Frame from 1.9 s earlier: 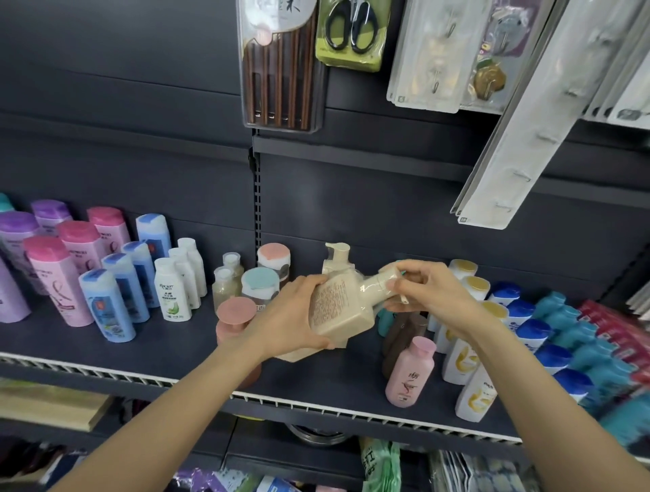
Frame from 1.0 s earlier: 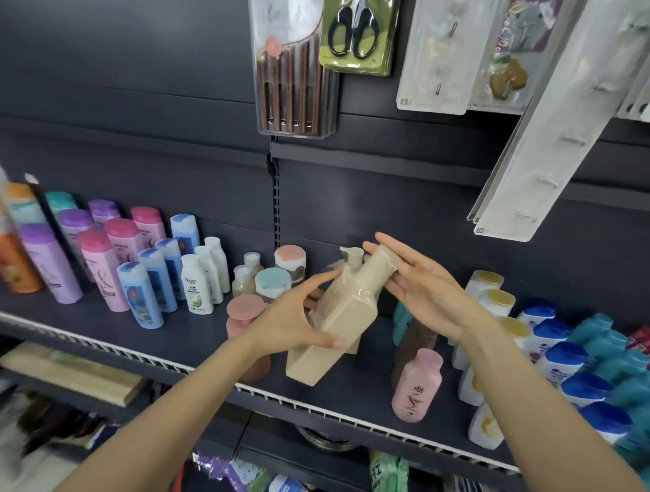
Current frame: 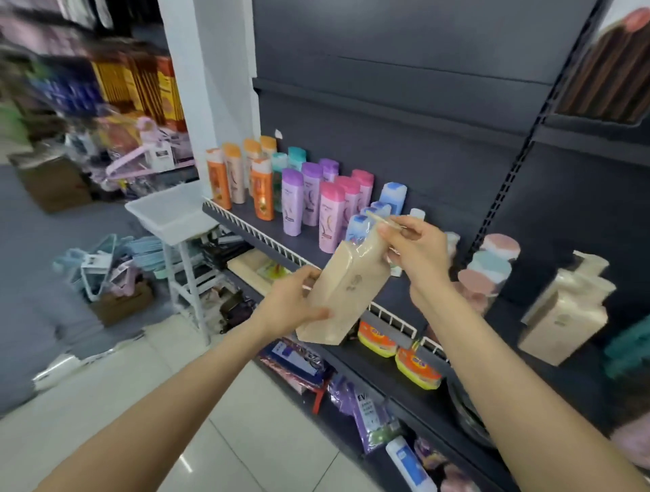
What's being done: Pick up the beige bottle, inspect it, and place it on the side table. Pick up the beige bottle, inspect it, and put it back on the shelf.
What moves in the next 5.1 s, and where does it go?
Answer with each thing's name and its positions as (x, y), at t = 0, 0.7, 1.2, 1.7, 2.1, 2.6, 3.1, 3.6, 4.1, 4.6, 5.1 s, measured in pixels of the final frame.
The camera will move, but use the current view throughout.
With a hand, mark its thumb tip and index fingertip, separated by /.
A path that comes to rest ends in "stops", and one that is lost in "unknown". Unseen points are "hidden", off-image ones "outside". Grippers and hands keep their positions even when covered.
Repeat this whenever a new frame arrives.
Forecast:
beige pump bottle: (347, 284) (187, 223) (151, 189) (174, 179) (189, 191) (187, 193) (184, 188) (184, 190) (184, 190) hidden hidden
left hand: (335, 314)/(327, 278) (166, 222)/(165, 197) (129, 187)/(128, 172) (155, 177)/(155, 167) (162, 191)/(163, 179) (162, 195)/(168, 185) (157, 181)/(159, 180) (147, 182)/(154, 183) (186, 214)/(196, 214) (271, 265)/(282, 266) (416, 276)/(425, 278)
right hand: (379, 224)/(387, 216) (211, 191)/(211, 179) (162, 159)/(162, 150) (164, 152)/(162, 143) (182, 171)/(180, 167) (177, 170)/(179, 167) (180, 165)/(184, 162) (162, 180)/(170, 185) (195, 225)/(207, 231) (290, 293)/(301, 301) (442, 306)/(456, 310)

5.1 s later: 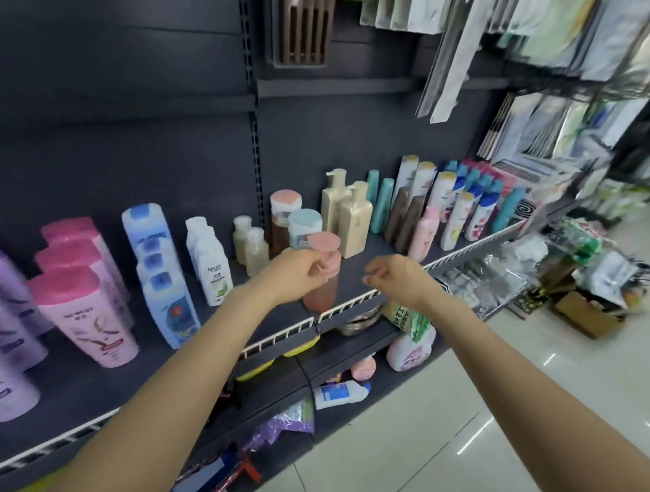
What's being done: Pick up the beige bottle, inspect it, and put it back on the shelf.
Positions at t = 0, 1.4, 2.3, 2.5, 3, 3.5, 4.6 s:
beige pump bottle: (354, 221) (361, 221) (379, 171) (378, 171) (379, 169) (370, 158) (373, 200)
left hand: (326, 276)/(327, 271) (329, 225)/(313, 213) (386, 183)/(369, 164) (383, 180)/(370, 158) (392, 187)/(371, 148) (371, 183)/(359, 138) (363, 186)/(366, 175)
right hand: (363, 278)/(364, 271) (359, 195)/(356, 185) (416, 122)/(404, 127) (410, 133)/(405, 143) (416, 129)/(409, 119) (414, 143)/(404, 125) (374, 167)/(376, 158)

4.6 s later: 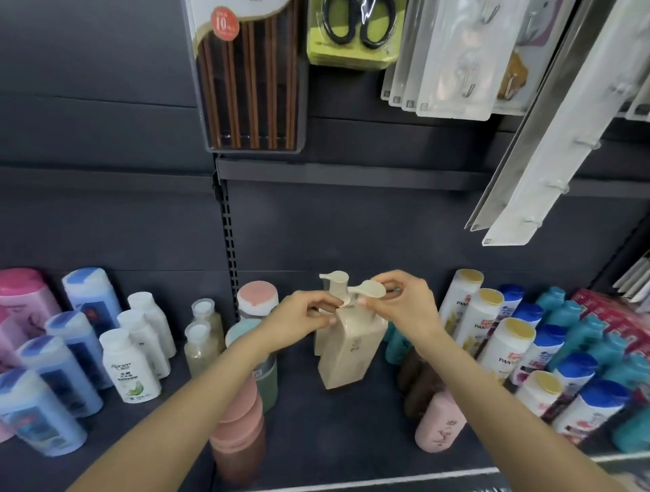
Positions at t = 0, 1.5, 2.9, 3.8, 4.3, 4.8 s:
beige pump bottle: (351, 343) (347, 354) stops
beige pump bottle: (329, 309) (333, 307) (335, 278) (332, 254) (345, 252) (342, 260)
left hand: (337, 320)/(346, 304) (313, 292)/(335, 268) (334, 256)/(335, 237) (292, 225)/(281, 237) (274, 242)/(268, 219) (252, 269)/(246, 229)
right hand: (355, 300)/(368, 284) (345, 326)/(348, 306) (351, 298)/(357, 281) (358, 280)/(369, 242) (402, 245)/(389, 249) (399, 277)/(378, 249)

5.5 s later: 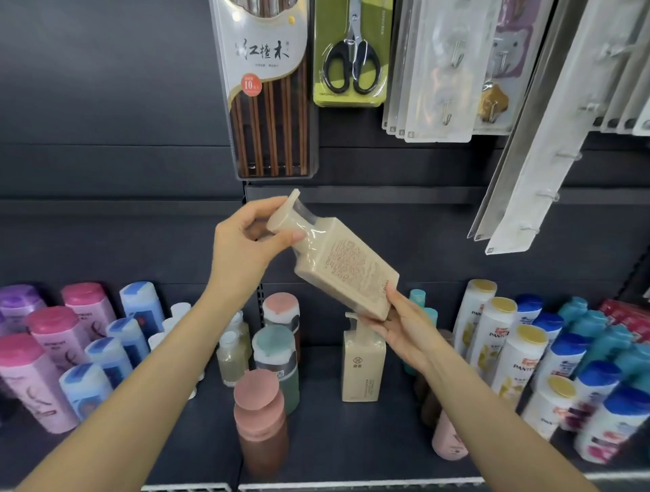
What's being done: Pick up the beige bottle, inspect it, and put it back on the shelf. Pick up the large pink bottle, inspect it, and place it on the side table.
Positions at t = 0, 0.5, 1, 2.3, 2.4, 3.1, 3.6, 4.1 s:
beige pump bottle: (342, 264) (356, 273) (347, 261) (348, 325) (347, 326) (357, 318) (353, 308) (354, 315)
left hand: (299, 234)/(291, 199) (344, 232)/(344, 196) (361, 217)/(351, 207) (366, 298)/(353, 288) (361, 301)/(352, 288) (360, 295)/(360, 278) (347, 295)/(347, 282) (279, 402)/(264, 348)
right hand: (385, 287)/(368, 283) (376, 289)/(366, 301) (347, 275)/(356, 244) (366, 314)/(371, 323) (366, 313)/(372, 324) (366, 313)/(372, 325) (363, 307)/(357, 290) (296, 364)/(289, 338)

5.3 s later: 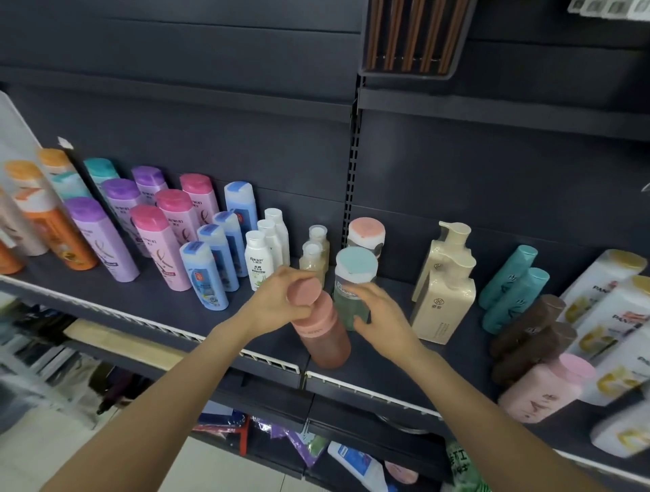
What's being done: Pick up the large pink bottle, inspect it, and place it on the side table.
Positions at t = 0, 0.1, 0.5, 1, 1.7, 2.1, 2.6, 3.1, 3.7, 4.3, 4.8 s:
large pink pump bottle: (319, 324) (314, 323) (296, 320) (289, 296) (268, 273) (97, 283) outside outside outside outside outside
left hand: (308, 309)/(315, 274) (300, 309)/(308, 273) (278, 309)/(282, 276) (265, 272)/(257, 253) (264, 257)/(251, 247) (68, 272)/(61, 255) outside outside outside outside outside
right hand: (355, 317)/(343, 283) (336, 338)/(333, 297) (299, 358)/(311, 310) (293, 332)/(310, 280) (257, 303)/(273, 265) (77, 314)/(104, 275) outside outside outside outside outside

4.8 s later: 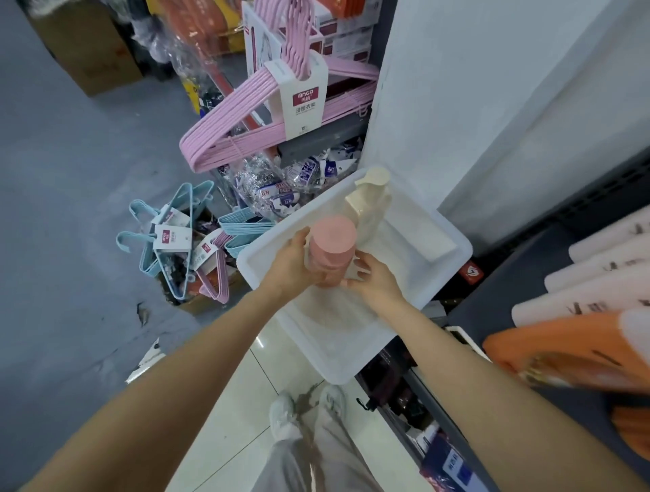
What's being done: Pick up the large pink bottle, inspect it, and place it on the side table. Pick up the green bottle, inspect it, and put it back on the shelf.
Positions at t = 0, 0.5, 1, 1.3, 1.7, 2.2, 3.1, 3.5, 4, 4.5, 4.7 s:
left hand: (327, 278)/(308, 230) (328, 335)/(325, 324) outside unknown
right hand: (340, 281)/(354, 252) (389, 355)/(386, 330) outside unknown

